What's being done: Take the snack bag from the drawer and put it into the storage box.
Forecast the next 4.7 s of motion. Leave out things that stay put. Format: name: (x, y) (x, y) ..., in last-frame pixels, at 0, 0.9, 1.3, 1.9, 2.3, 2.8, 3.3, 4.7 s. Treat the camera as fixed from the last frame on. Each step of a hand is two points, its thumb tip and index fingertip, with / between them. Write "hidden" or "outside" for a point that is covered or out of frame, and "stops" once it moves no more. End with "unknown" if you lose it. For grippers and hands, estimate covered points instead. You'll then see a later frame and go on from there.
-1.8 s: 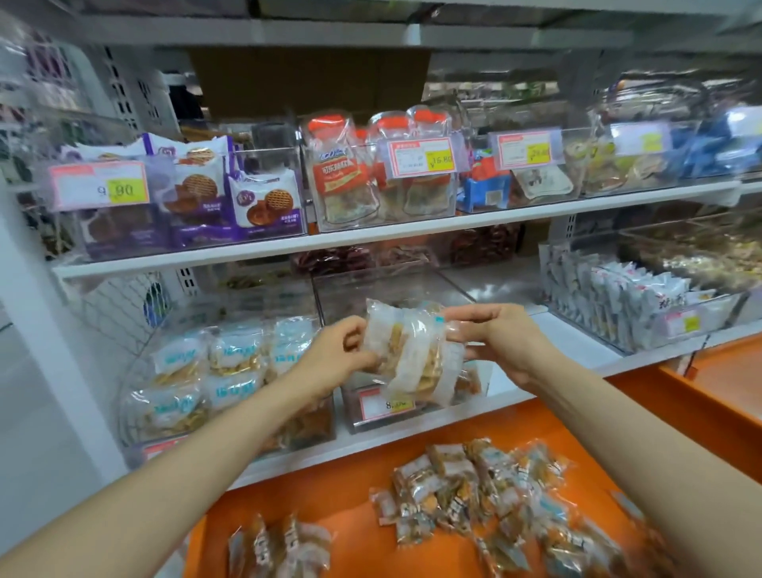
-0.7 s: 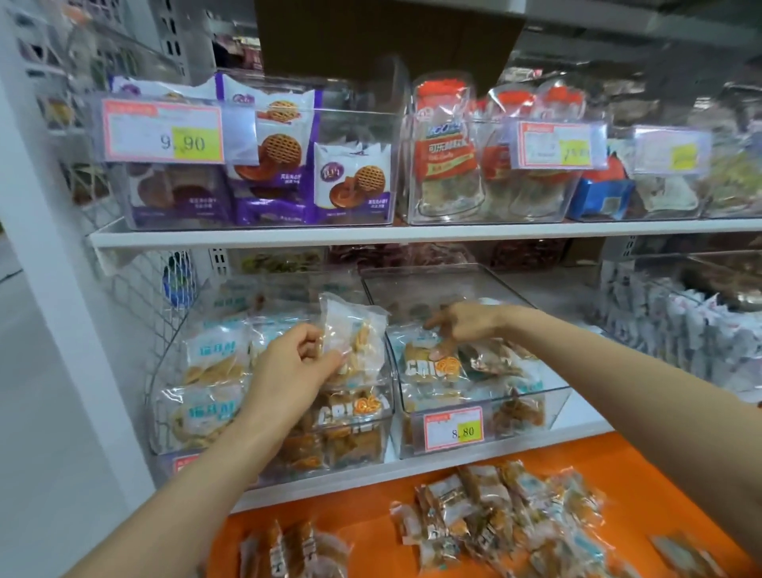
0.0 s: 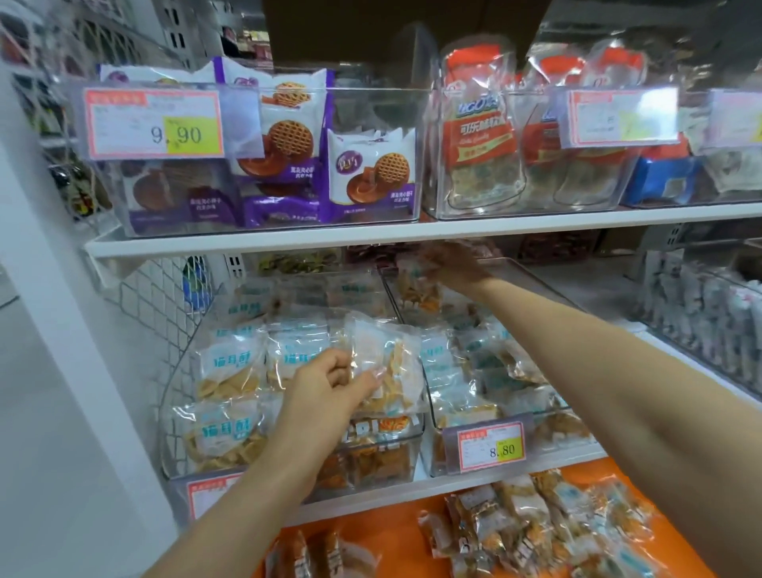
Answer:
clear snack bag with teal print: (387, 362) (428, 367) (460, 328) (469, 346) (504, 363) (431, 277) (423, 298) hidden
clear snack bag with teal print: (517, 361) (517, 361) (517, 361) (517, 361) (517, 361) (517, 361) (517, 361) (486, 314)
clear snack bag with teal print: hidden hidden hidden hidden hidden (539, 319) (539, 319) (546, 338)
left hand: (377, 361)/(366, 360) (414, 372)/(419, 357) (374, 360)/(380, 336) (477, 347)/(462, 315) (497, 368)/(487, 348) (434, 271)/(416, 256) (417, 294)/(417, 273) (476, 306)/(466, 292)
right hand: (421, 277)/(421, 258) (419, 306)/(425, 327) (478, 343)/(470, 325) (501, 340)/(503, 322) (514, 332)/(524, 326) (555, 343)/(558, 350) (563, 342)/(555, 339) (559, 356)/(566, 348)

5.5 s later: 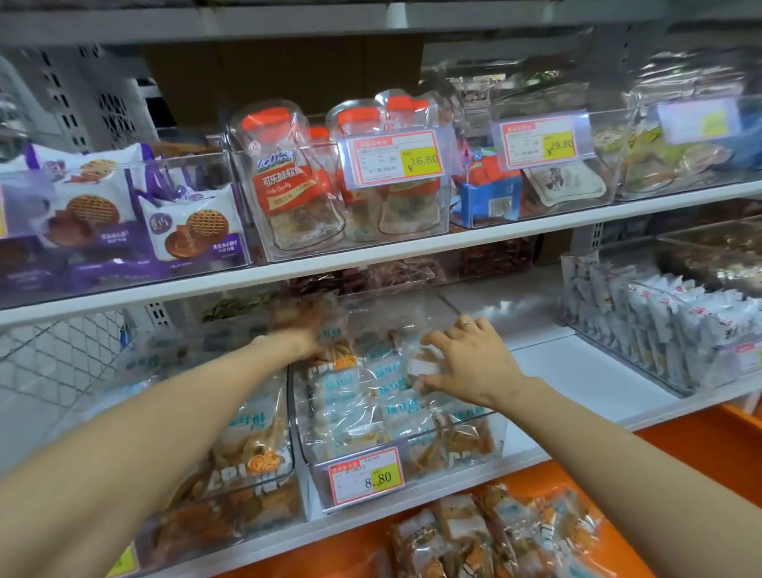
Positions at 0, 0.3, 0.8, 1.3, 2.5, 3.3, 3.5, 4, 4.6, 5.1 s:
clear snack bag with teal print: (333, 342) (335, 344) (315, 324) (315, 324) (315, 324) (315, 324) (315, 324) (315, 324) (315, 324) hidden
clear snack bag with teal print: (421, 364) (427, 360) (412, 338) (408, 364) (339, 359) (341, 364) (342, 368) (342, 363) (335, 367) (335, 367)
left hand: (329, 348)/(320, 303) (328, 353)/(326, 310) (402, 347)/(394, 339) (409, 371)/(403, 316) (294, 430)/(307, 380) (295, 423)/(309, 381) (297, 425)/(308, 382) (297, 425)/(309, 383) (295, 430)/(308, 390) outside
right hand: (410, 378)/(422, 333) (434, 361)/(439, 344) (422, 336)/(422, 329) (404, 360)/(408, 336) (328, 364)/(349, 344) (342, 369)/(352, 362) (341, 366)/(350, 362) (350, 365)/(354, 339) (335, 372)/(319, 337) outside/(364, 574)

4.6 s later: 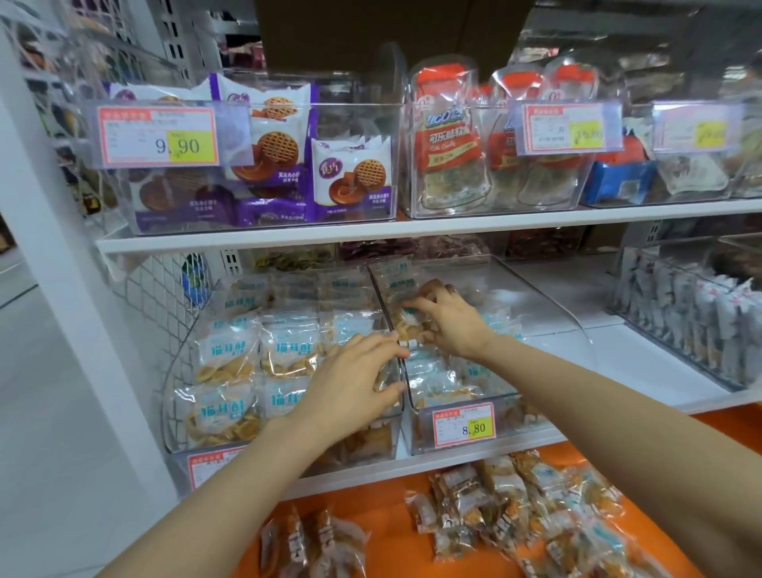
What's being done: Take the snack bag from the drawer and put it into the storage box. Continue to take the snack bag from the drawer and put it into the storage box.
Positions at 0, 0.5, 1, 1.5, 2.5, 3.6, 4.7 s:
clear snack bag with teal print: hidden hidden (287, 547) outside (507, 545) (506, 360) (491, 336)
clear snack bag with teal print: hidden hidden hidden hidden (573, 509) (533, 341) hidden
left hand: (409, 376)/(417, 343) (385, 563)/(387, 532) (326, 547)/(318, 506) outside/(366, 549) (477, 559)/(509, 504) (506, 373)/(500, 340) (475, 339)/(463, 306)
right hand: (417, 332)/(401, 298) (472, 513)/(460, 505) (475, 522)/(458, 471) (473, 510)/(454, 480) (601, 516)/(547, 475) (522, 360)/(505, 329) (493, 337)/(496, 320)

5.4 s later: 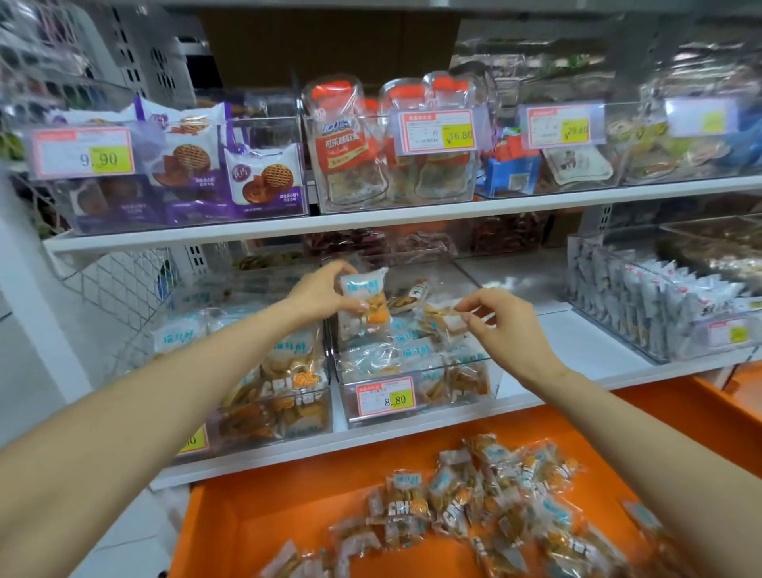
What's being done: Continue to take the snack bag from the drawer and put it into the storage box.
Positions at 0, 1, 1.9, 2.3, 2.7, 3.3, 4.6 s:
clear snack bag with teal print: (364, 299) (364, 321) (358, 324) stops
clear snack bag with teal print: (443, 319) (440, 320) (432, 319) (439, 298) (361, 334) (366, 338) (369, 347)
clear snack bag with teal print: (408, 298) (408, 298) (408, 298) (408, 298) (408, 298) (406, 283) (389, 283)
clear snack bag with teal print: hidden hidden hidden hidden (446, 320) (446, 320) (424, 281)
left hand: (368, 306)/(358, 274) (371, 331)/(363, 297) (427, 301)/(413, 296) (354, 296)/(350, 281) (360, 299)/(353, 287) (372, 296)/(365, 291) (353, 334)/(353, 309)
right hand: (465, 313)/(456, 312) (448, 335)/(445, 306) (445, 301)/(452, 292) (458, 287)/(456, 287) (368, 342)/(366, 322) (421, 278)/(417, 273) (442, 272)/(428, 263)

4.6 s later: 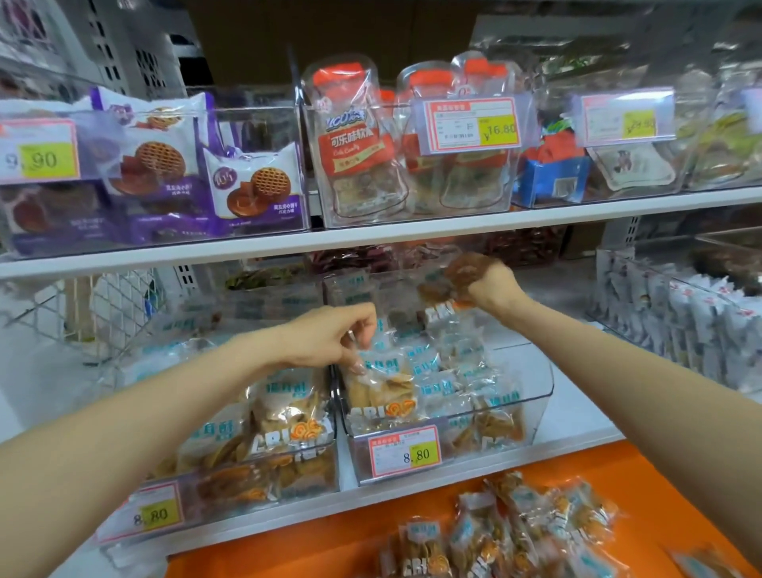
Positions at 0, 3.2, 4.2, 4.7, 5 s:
clear snack bag with teal print: (443, 303) (409, 308) stops
clear snack bag with teal print: hidden (504, 566) (564, 411) (511, 355) (563, 330)
clear snack bag with teal print: hidden (432, 540) (454, 371) (458, 363) (465, 371)
clear snack bag with teal print: hidden hidden (517, 360) (504, 378) (504, 378)
left hand: (363, 370)/(364, 341) (387, 556)/(399, 548) (451, 349)/(449, 348) (460, 377)/(462, 336) (469, 375)/(469, 346)
right hand: (464, 293)/(447, 282) (504, 557)/(478, 521) (574, 403)/(545, 376) (494, 357)/(497, 288) (566, 350)/(573, 271)

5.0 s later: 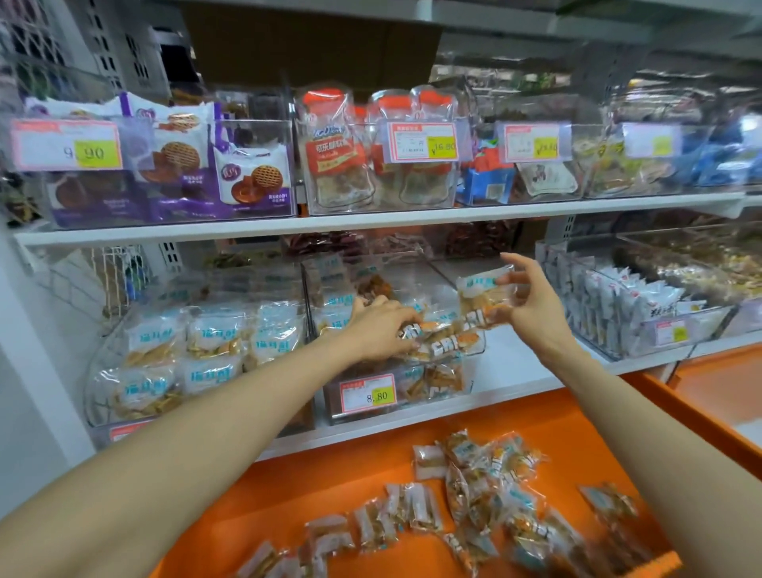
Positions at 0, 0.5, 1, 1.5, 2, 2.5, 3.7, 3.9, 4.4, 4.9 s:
clear snack bag with teal print: (486, 298) (432, 295) (376, 270) (376, 279) (368, 269) (368, 269) (368, 269) (368, 269) (368, 269) hidden
clear snack bag with teal print: (419, 336) (412, 331) (412, 331) (412, 331) (412, 331) (411, 325) (439, 279) (411, 285) (401, 276) (378, 295)
clear snack bag with teal print: (454, 341) (454, 341) (454, 341) (454, 341) (454, 341) (454, 341) (414, 339) (418, 341) (416, 315) (412, 306)
left hand: (420, 336)/(422, 315) (428, 303)/(414, 281) (304, 338)/(310, 329) (312, 339)/(321, 335) (359, 310)/(364, 298) (394, 310)/(381, 296) (414, 334)/(406, 315) (416, 337)/(414, 310) (408, 314)/(410, 293) (371, 275)/(371, 264)
right hand: (492, 315)/(498, 256) (440, 322)/(443, 300) (382, 276)/(383, 262) (374, 287)/(378, 284) (407, 293)/(422, 301) (401, 311)/(411, 310) (435, 280)/(436, 263) (410, 290)/(408, 269) (407, 271)/(407, 268) (439, 303)/(430, 294)

